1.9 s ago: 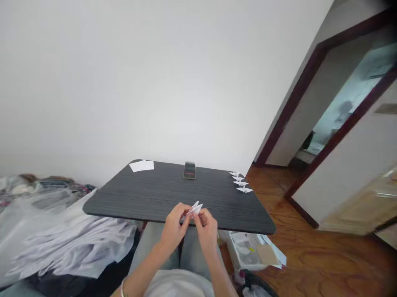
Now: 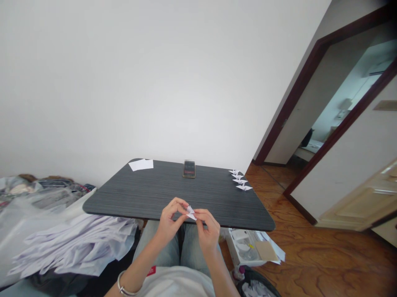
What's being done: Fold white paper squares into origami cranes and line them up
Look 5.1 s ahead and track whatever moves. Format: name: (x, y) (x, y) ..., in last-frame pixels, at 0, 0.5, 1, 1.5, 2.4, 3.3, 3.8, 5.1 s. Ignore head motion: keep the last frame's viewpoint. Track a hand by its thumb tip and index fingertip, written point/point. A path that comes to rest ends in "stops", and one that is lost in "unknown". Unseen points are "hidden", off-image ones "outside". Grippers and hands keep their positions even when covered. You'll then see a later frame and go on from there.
partly folded white paper crane: (191, 213) (191, 213) (190, 214) (191, 215) (192, 210) (186, 203) (186, 202) (194, 207)
left hand: (189, 215)/(187, 217) (189, 215)/(188, 218) (190, 215)/(189, 212) (189, 214)/(189, 212) (192, 212)/(189, 212) (187, 206)/(184, 210) (188, 205)/(183, 210) (194, 212)/(189, 216)
right hand: (198, 217)/(192, 219) (198, 217)/(192, 219) (199, 215)/(195, 213) (199, 214)/(195, 213) (196, 212)/(199, 210) (190, 213)/(191, 214) (194, 211)/(194, 211) (197, 209)/(195, 213)

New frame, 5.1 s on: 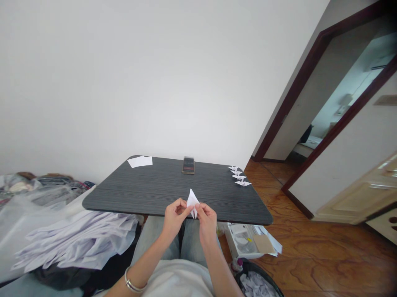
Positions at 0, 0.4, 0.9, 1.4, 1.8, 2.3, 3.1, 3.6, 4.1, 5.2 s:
partly folded white paper crane: (193, 203) (192, 204) (189, 208) (186, 212) (184, 211) (186, 208) (186, 211) (186, 209) (186, 210) (190, 208)
left hand: (193, 207)/(188, 212) (193, 204)/(192, 205) (192, 204)/(192, 205) (189, 201)/(190, 202) (189, 200)/(187, 198) (186, 199)/(185, 197) (188, 201)/(186, 194) (175, 189)/(174, 182) (187, 203)/(184, 210) (188, 207)/(190, 202)
right hand: (196, 204)/(194, 208) (195, 206)/(198, 203) (192, 206)/(191, 208) (187, 208)/(188, 214) (184, 212)/(185, 215) (185, 210)/(184, 215) (184, 212)/(184, 215) (184, 211)/(183, 215) (186, 209)/(183, 214) (193, 208)/(192, 201)

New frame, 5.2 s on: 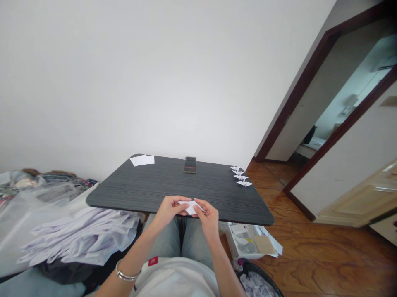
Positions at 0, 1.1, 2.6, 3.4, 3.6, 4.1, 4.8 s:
right hand: (194, 206)/(194, 200) (194, 209)/(194, 208) (199, 209)/(199, 211) (197, 210)/(197, 209) stops

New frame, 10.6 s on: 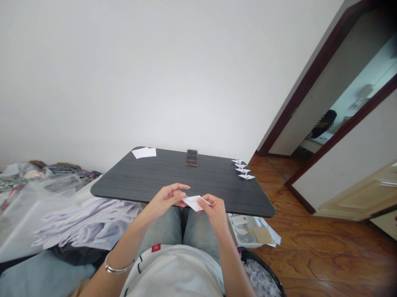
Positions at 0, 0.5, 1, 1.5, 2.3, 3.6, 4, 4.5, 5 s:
partly folded white paper crane: (195, 202) (194, 202) (195, 202) (193, 206) (195, 199) (196, 194) (195, 192) (195, 187) (195, 181)
left hand: (187, 194)/(190, 189) (190, 198)/(191, 188) (190, 197)/(193, 189) (194, 202)/(193, 189) (189, 202)/(193, 193) (191, 201)/(191, 200) (190, 199)/(191, 193) (190, 193)/(191, 192) (192, 185)/(190, 184)
right hand: (197, 199)/(197, 204) (197, 198)/(196, 204) (198, 198)/(197, 205) (195, 201)/(196, 209) (201, 195)/(199, 199) (194, 202)/(194, 199) (193, 199)/(193, 197) (194, 192)/(195, 192) (194, 186)/(195, 185)

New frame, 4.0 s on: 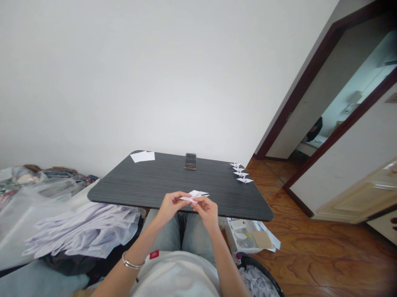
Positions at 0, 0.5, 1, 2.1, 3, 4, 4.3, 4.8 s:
partly folded white paper crane: (195, 196) (195, 192) (195, 185) (194, 174) stops
left hand: (190, 203)/(191, 198) (190, 197)/(191, 196) (192, 189)/(190, 188) (190, 176)/(186, 178) stops
right hand: (193, 203)/(193, 201) (194, 197)/(195, 196) (193, 190)/(195, 189) (193, 177)/(195, 178) stops

